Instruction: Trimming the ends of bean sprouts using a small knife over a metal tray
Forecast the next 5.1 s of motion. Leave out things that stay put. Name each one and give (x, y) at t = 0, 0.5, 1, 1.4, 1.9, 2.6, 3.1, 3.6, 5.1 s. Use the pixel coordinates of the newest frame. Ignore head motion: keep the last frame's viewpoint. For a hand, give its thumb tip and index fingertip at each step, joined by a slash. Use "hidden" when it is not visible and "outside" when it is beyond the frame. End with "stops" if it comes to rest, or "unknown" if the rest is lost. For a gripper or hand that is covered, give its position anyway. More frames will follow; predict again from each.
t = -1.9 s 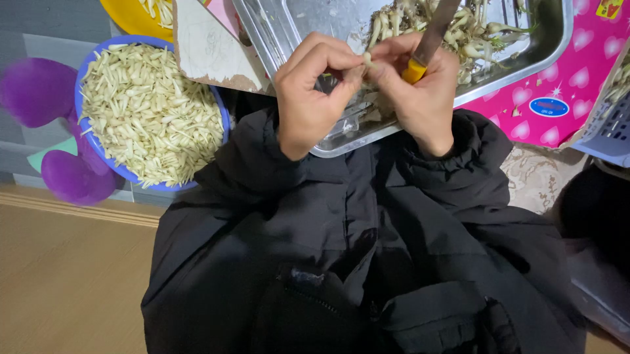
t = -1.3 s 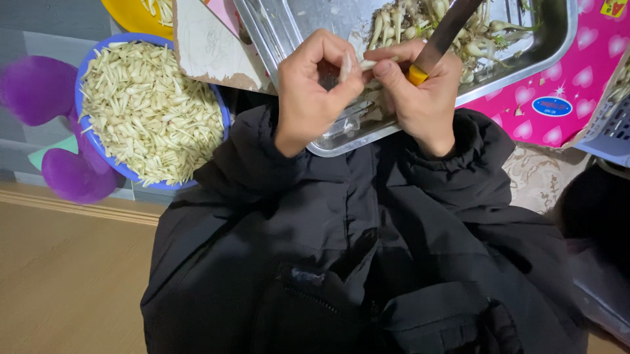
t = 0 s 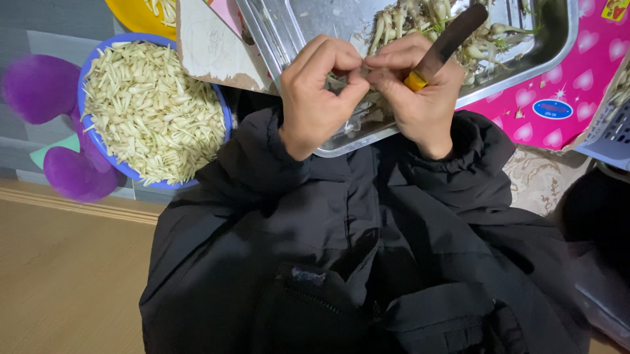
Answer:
small knife with yellow handle: (429, 66) (437, 62) (445, 54) (433, 65) (437, 62) (449, 54) (441, 56) (444, 56) (497, 37)
slender white bulb: (365, 67) (365, 70) (383, 63) (371, 67) (368, 78) (377, 65) (372, 76) (356, 58) hidden
left hand: (351, 67)/(352, 76) (349, 68)/(347, 68) (362, 61)/(363, 67) (355, 73)/(357, 75) (353, 77)/(345, 81) (369, 66)/(365, 66) (352, 77)/(346, 87) (362, 65)/(356, 61) unknown
right hand: (366, 67)/(371, 63) (378, 72)/(374, 67) (397, 54)/(390, 50) (378, 60)/(372, 65) (375, 68)/(378, 67) (389, 57)/(400, 62) (380, 65)/(389, 66) (399, 68)/(401, 38) (510, 36)/(488, 7)

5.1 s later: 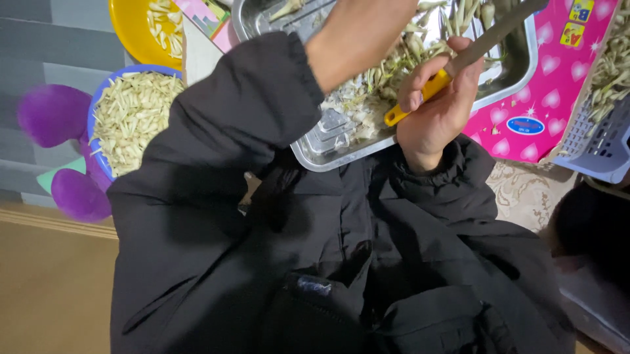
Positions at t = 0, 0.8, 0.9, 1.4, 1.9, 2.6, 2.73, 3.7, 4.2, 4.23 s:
small knife with yellow handle: (456, 65) (432, 70) (438, 70) (355, 96) (348, 94) (357, 94) (357, 95) (347, 101) stops
plump pale bulb with stem: hidden (349, 91) (339, 81) (328, 72) (320, 81) (334, 88) (335, 89) (332, 82) stops
right hand: (466, 64)/(446, 41) (393, 68)/(390, 72) (405, 59)/(400, 58) (356, 101)/(345, 62) (351, 108)/(341, 72) (358, 105)/(353, 79) (356, 106)/(352, 79) (351, 106)/(347, 63) (348, 113)/(347, 70) (348, 113)/(347, 71)

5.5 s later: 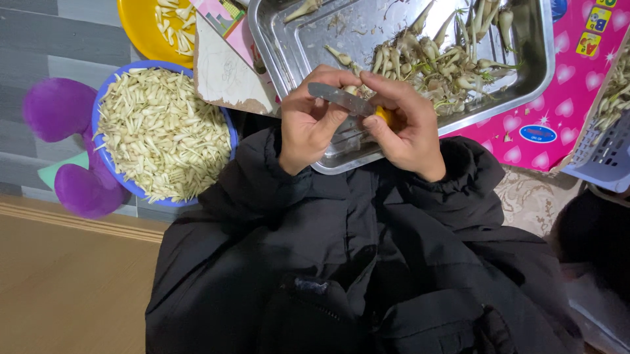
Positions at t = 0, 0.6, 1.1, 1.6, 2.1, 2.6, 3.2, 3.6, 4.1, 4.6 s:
small knife with yellow handle: (370, 110) (375, 105) (374, 106) (382, 92) (372, 109) (371, 106) (374, 99) (365, 111) (372, 98) (367, 104)
left hand: (349, 99)/(358, 79) (365, 109)/(366, 87) (361, 103)/(364, 80) (370, 105)/(369, 85) (363, 107)/(354, 91) (373, 110)/(365, 86) (352, 97)/(350, 76) (353, 99)/(339, 78) (341, 92)/(344, 75) (347, 93)/(348, 81)
right hand: (363, 117)/(363, 72) (377, 112)/(377, 80) (372, 114)/(373, 80) (389, 99)/(385, 77) (371, 119)/(361, 78) (369, 116)/(363, 92) (384, 107)/(371, 81) (364, 122)/(357, 73) (377, 107)/(369, 75) (364, 114)/(358, 73)

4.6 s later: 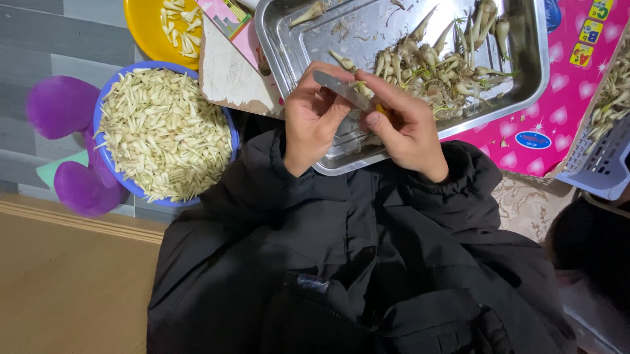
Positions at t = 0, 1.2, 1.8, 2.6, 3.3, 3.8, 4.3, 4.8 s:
small knife with yellow handle: (371, 105) (371, 104) (381, 93) (367, 106) stops
right hand: (367, 114)/(363, 75) (369, 113)/(362, 85) (378, 103)/(385, 56) (365, 114)/(361, 78) (370, 115)/(370, 89) (368, 115)/(366, 89) (371, 113)/(361, 83) (367, 116)/(358, 86)

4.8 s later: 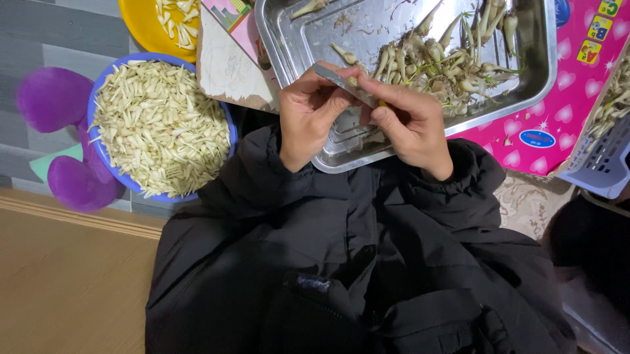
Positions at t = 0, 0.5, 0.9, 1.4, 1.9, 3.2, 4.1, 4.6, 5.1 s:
small knife with yellow handle: (373, 101) (372, 99) (372, 96) (372, 99) (397, 74) (377, 94) (373, 102) (369, 102) (377, 99)
left hand: (353, 91)/(356, 71) (353, 91)/(356, 70) (350, 88)/(354, 81) (363, 100)/(354, 81) (345, 83)/(350, 70) (352, 95)/(355, 79) (347, 89)/(346, 78) (351, 93)/(351, 81) (346, 91)/(350, 79)
right hand: (372, 113)/(363, 81) (373, 107)/(362, 82) (381, 108)/(367, 82) (381, 110)/(366, 85) (403, 89)/(398, 56) (384, 106)/(374, 78) (377, 116)/(374, 75) (373, 111)/(364, 83) (384, 109)/(371, 81)

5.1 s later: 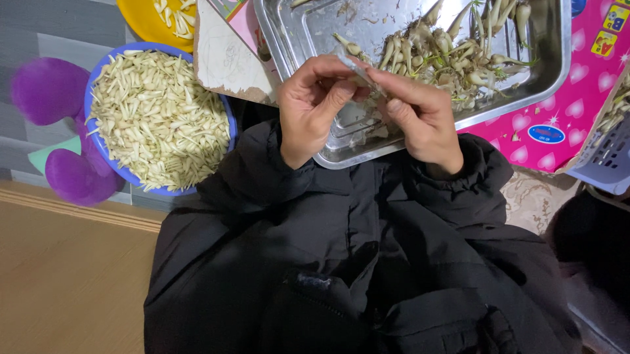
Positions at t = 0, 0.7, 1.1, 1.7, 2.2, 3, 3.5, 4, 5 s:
small knife with yellow handle: (382, 93) (392, 85) (376, 97) (376, 88) (371, 93) (376, 92) (381, 85) (406, 72) (376, 93)
left hand: (349, 85)/(353, 73) (351, 81)/(345, 74) (349, 82)/(331, 57) (345, 83)/(322, 56) (342, 86)/(320, 55) (363, 96)/(345, 81) (354, 85)/(351, 70) stops
right hand: (389, 104)/(375, 75) (407, 97)/(398, 65) (380, 104)/(387, 48) (379, 98)/(374, 66) (372, 104)/(368, 62) (379, 103)/(370, 73) (390, 101)/(381, 71) (407, 83)/(404, 42) (379, 103)/(371, 72)

